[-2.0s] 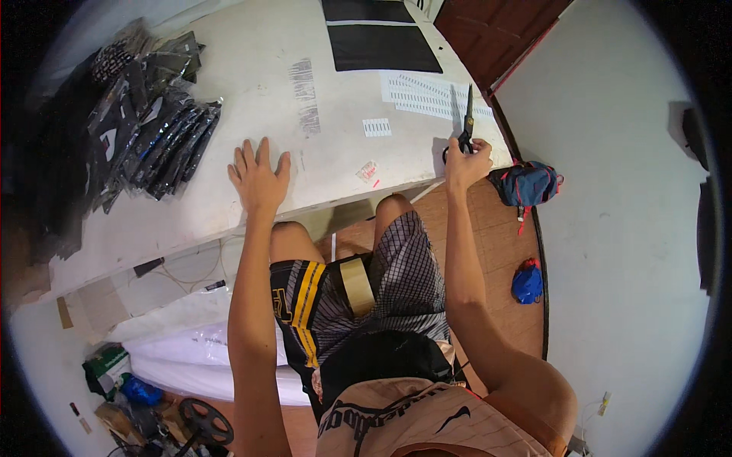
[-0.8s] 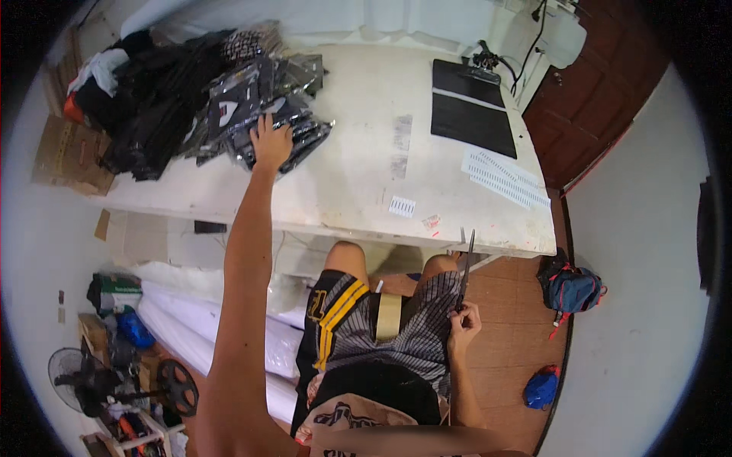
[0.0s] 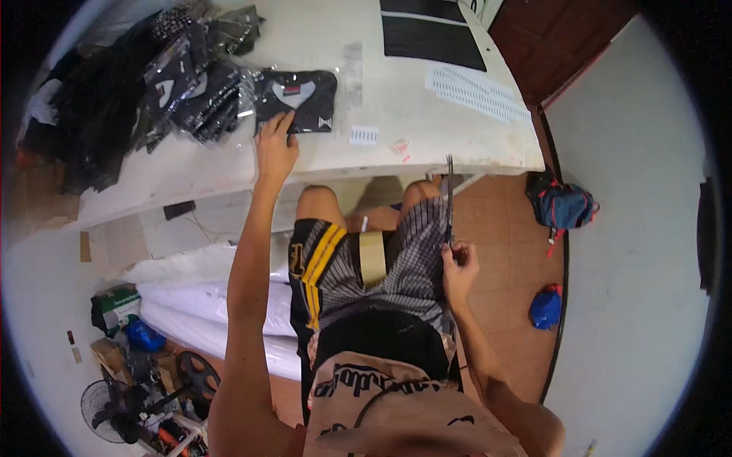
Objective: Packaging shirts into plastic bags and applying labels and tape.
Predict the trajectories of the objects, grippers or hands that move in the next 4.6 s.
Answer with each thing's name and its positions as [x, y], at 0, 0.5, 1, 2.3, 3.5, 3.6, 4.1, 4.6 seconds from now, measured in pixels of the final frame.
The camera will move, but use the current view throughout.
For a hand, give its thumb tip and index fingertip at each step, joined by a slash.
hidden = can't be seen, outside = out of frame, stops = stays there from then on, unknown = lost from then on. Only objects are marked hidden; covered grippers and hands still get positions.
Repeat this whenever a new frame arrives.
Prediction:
large black scissors: [450, 215] [448, 217] [418, 195] [405, 201] [400, 201] [400, 201] [400, 205] [387, 215]
small white label sheet: [364, 136] [358, 160] [334, 152] [270, 162] [276, 168] [277, 168] [306, 170] [339, 170]
left hand: [292, 135]/[292, 117] [353, 181]/[355, 165] [332, 172]/[327, 156] [266, 177]/[255, 180] [281, 176]/[258, 182] [282, 176]/[258, 182] [309, 178]/[303, 174] [344, 176]/[350, 173]
right hand: [446, 247]/[453, 251] [443, 241]/[441, 249] [426, 224]/[420, 231] [413, 223]/[409, 232] [410, 224]/[406, 232] unknown

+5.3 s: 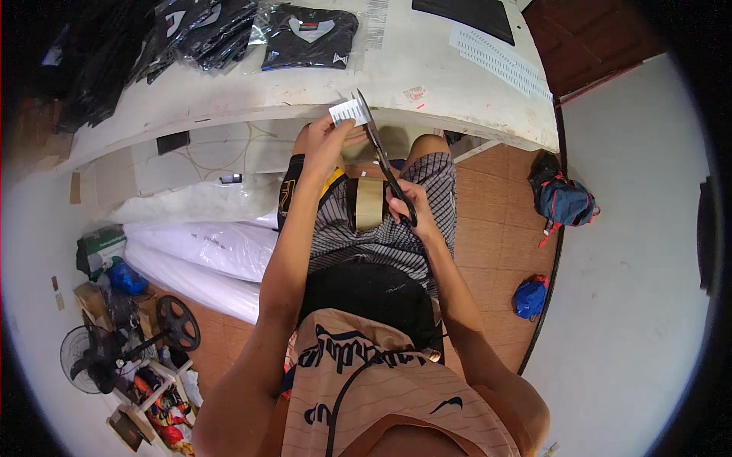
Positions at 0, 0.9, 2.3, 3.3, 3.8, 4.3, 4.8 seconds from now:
small white label sheet: [349, 113] [350, 115] [349, 115] [333, 117] [335, 110] stops
left hand: [351, 120]/[357, 114] [354, 120]/[360, 115] [352, 122]/[359, 115] [339, 123]/[343, 119] [340, 117]/[345, 112] [346, 119]/[352, 116] [346, 120]/[352, 117]

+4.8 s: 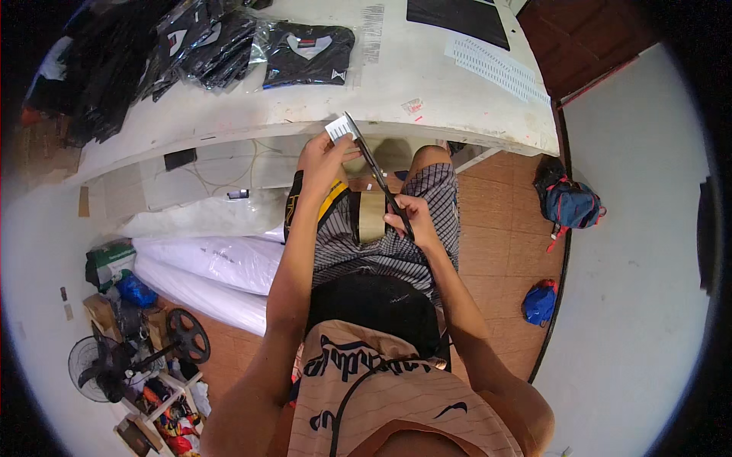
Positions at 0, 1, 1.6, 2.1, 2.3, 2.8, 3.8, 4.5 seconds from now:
large black scissors: [380, 178] [380, 178] [379, 179] [377, 179] [377, 179] [376, 178] [380, 177] [430, 171]
small white label sheet: [341, 129] [341, 130] [339, 131] [337, 132] [338, 134] [332, 136] [331, 134] [456, 95]
thin white label strip: hidden hidden hidden hidden hidden hidden [335, 119] [437, 82]
left hand: [347, 135]/[353, 132] [347, 136]/[354, 133] [346, 136]/[353, 134] [342, 134]/[348, 124] [337, 132]/[345, 121] [328, 131]/[342, 120] [326, 131]/[333, 120] [433, 73]/[429, 71]
right hand: [381, 217]/[392, 219] [380, 215]/[393, 220] [379, 215]/[395, 221] [378, 217]/[393, 221] [377, 217]/[392, 221] [378, 217]/[393, 223] [381, 215]/[395, 222] [413, 197]/[414, 209]

